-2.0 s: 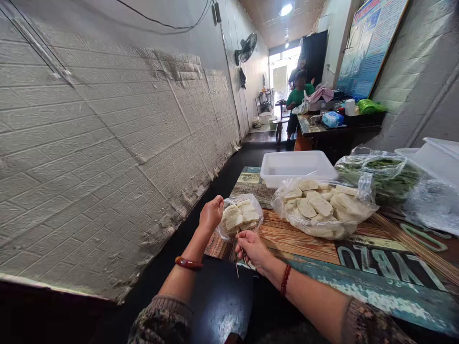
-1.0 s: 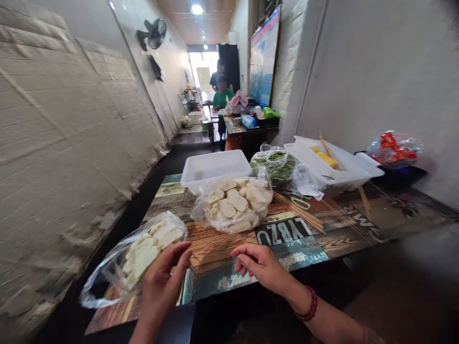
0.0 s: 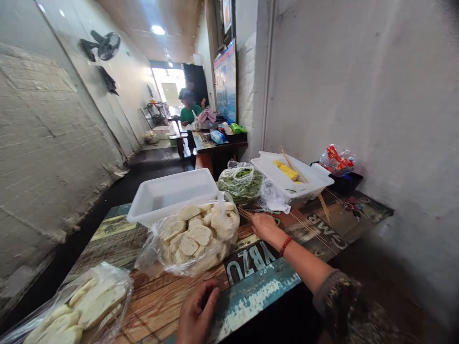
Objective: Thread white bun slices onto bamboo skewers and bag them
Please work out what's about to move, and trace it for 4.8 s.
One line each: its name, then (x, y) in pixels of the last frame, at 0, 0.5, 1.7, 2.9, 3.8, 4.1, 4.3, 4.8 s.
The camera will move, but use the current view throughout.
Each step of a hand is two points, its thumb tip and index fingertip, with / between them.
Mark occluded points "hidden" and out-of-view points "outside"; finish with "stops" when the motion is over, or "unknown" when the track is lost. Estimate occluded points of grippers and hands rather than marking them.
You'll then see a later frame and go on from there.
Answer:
bamboo skewer: hidden hidden hidden outside (244, 323) (244, 324) (247, 328) outside
white bun slice: hidden hidden hidden hidden (200, 238) (196, 244) (182, 271) outside
left hand: (221, 289)/(221, 286) (215, 294)/(221, 295) (214, 303)/(221, 298) (213, 309)/(209, 327) (201, 238)/(201, 232) (198, 244)/(186, 244) (183, 271)/(172, 256) (165, 343)/(168, 316)

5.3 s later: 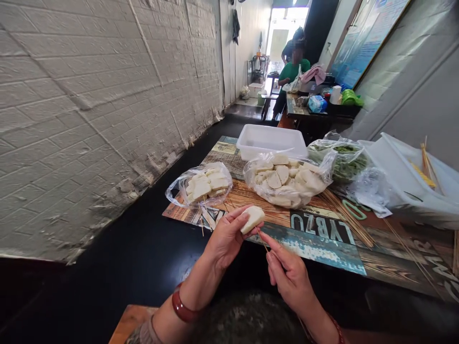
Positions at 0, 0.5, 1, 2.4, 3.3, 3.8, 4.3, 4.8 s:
bamboo skewer: (282, 273) (283, 273) (283, 273) (281, 271) (279, 271) (280, 274) (276, 269) (284, 261)
white bun slice: (252, 220) (254, 220) (255, 220) (257, 226) (254, 241) (257, 246) (254, 237) (266, 229)
left hand: (252, 214)/(254, 206) (254, 215)/(255, 207) (256, 215)/(256, 206) (260, 224)/(265, 216) (252, 236)/(265, 229) (260, 242)/(269, 237) (255, 232)/(262, 229) (266, 223)/(272, 216)
right hand: (268, 254)/(258, 232) (269, 257)/(259, 235) (272, 254)/(259, 234) (270, 252)/(263, 251) (268, 258)/(260, 259) (267, 258)/(265, 269) (263, 256)/(257, 260) (270, 244)/(264, 250)

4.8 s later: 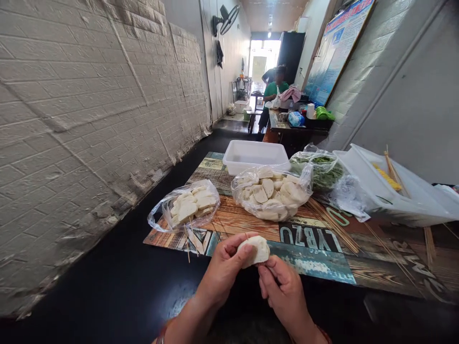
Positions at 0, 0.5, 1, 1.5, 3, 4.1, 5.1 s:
bamboo skewer: (275, 284) (285, 280) (294, 277) (289, 284) (266, 296) (264, 294) (264, 292)
white bun slice: (254, 250) (270, 243) (278, 239) (271, 246) (248, 258) stops
white bun slice: hidden (257, 188) (259, 190) (254, 215) (233, 233) (229, 230) (234, 235)
left hand: (252, 245)/(259, 236) (257, 194)/(264, 185) (257, 194)/(258, 191) (256, 212)/(255, 209) (232, 233)/(228, 228) (229, 229)/(234, 225) (238, 237)/(238, 228)
right hand: (259, 265)/(254, 274) (277, 256)/(271, 264) (287, 251)/(278, 259) (277, 260)/(269, 266) (253, 274)/(246, 275) (251, 273)/(244, 275) (251, 269)/(248, 279)

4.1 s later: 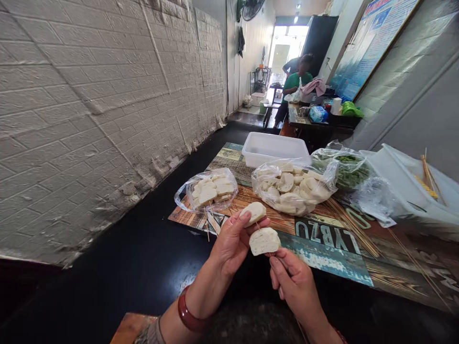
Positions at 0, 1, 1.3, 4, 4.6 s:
bamboo skewer: (282, 276) (282, 274) (284, 273) hidden (289, 283)
white bun slice: (265, 242) (265, 239) (267, 239) hidden (277, 262)
white bun slice: (252, 213) (256, 218) (259, 219) (262, 241) (263, 242)
left hand: (253, 212)/(257, 209) (262, 220)/(260, 212) (255, 215)/(257, 209) (265, 241)/(274, 232) (267, 241)/(277, 237)

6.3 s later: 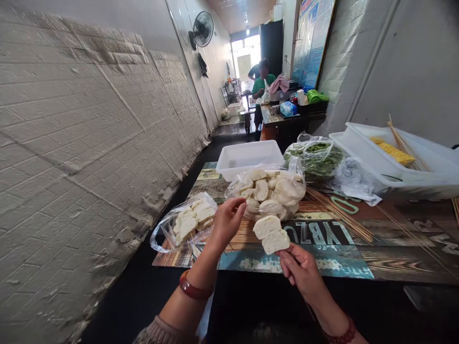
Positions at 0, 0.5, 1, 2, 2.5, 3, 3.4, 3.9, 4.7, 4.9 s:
bamboo skewer: (291, 267) (294, 263) (294, 265) (272, 305) (267, 305) stops
white bun slice: (275, 242) (278, 239) (278, 239) (254, 279) (250, 278) stops
white bun slice: (267, 226) (268, 224) (269, 225) (243, 260) (238, 261) stops
white bun slice: hidden (251, 204) (240, 201) (213, 240) (208, 243) stops
left hand: (246, 205)/(248, 203) (254, 207)/(251, 206) (239, 201)/(235, 198) (213, 238)/(220, 230) (207, 242)/(213, 233) (207, 243)/(213, 233) (210, 244)/(215, 233) (207, 242)/(213, 232) (209, 244)/(214, 233) (210, 245)/(214, 234)
right hand: (280, 250)/(274, 257) (283, 246)/(276, 254) (282, 250)/(277, 255) (256, 291)/(255, 301) (251, 292)/(251, 300) stops

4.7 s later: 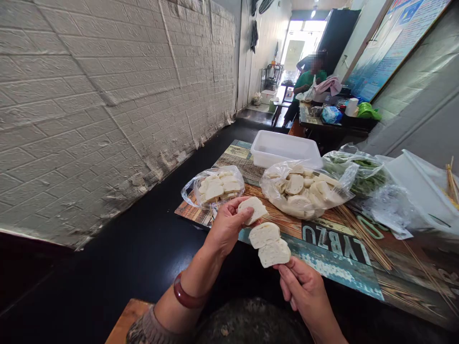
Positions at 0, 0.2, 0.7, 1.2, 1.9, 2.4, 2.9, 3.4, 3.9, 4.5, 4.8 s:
bamboo skewer: (290, 280) (289, 280) (288, 278) (287, 276) (290, 275) (289, 275) (287, 274) (290, 276) (300, 283) (298, 285) (299, 287)
white bun slice: (275, 253) (274, 253) (273, 251) (272, 249) (276, 249) (275, 250) (274, 250) (278, 254) (290, 266) (290, 268) (290, 270)
white bun slice: (265, 235) (264, 235) (264, 233) (264, 232) (268, 232) (268, 234) (268, 235) (272, 238) (285, 253) stops
white bun slice: (252, 210) (253, 211) (254, 212) (255, 213) (261, 214) (260, 217) (261, 219) (264, 222) (274, 237) stops
left hand: (257, 208)/(256, 202) (257, 210)/(255, 202) (258, 212)/(257, 204) (261, 214)/(259, 205) (258, 207)/(261, 204) (266, 215)/(264, 213) (268, 218)/(265, 216) (269, 220)/(268, 217) (278, 238)/(281, 231) (278, 238)/(282, 236) (277, 238)/(282, 237)
right hand: (278, 263)/(269, 270) (277, 263)/(268, 270) (276, 261)/(268, 268) (275, 258)/(267, 267) (278, 258)/(273, 269) (277, 261)/(272, 270) (274, 259)/(273, 274) (277, 261)/(275, 275) (283, 268)/(283, 282) (282, 269)/(283, 290) (282, 270)/(282, 291)

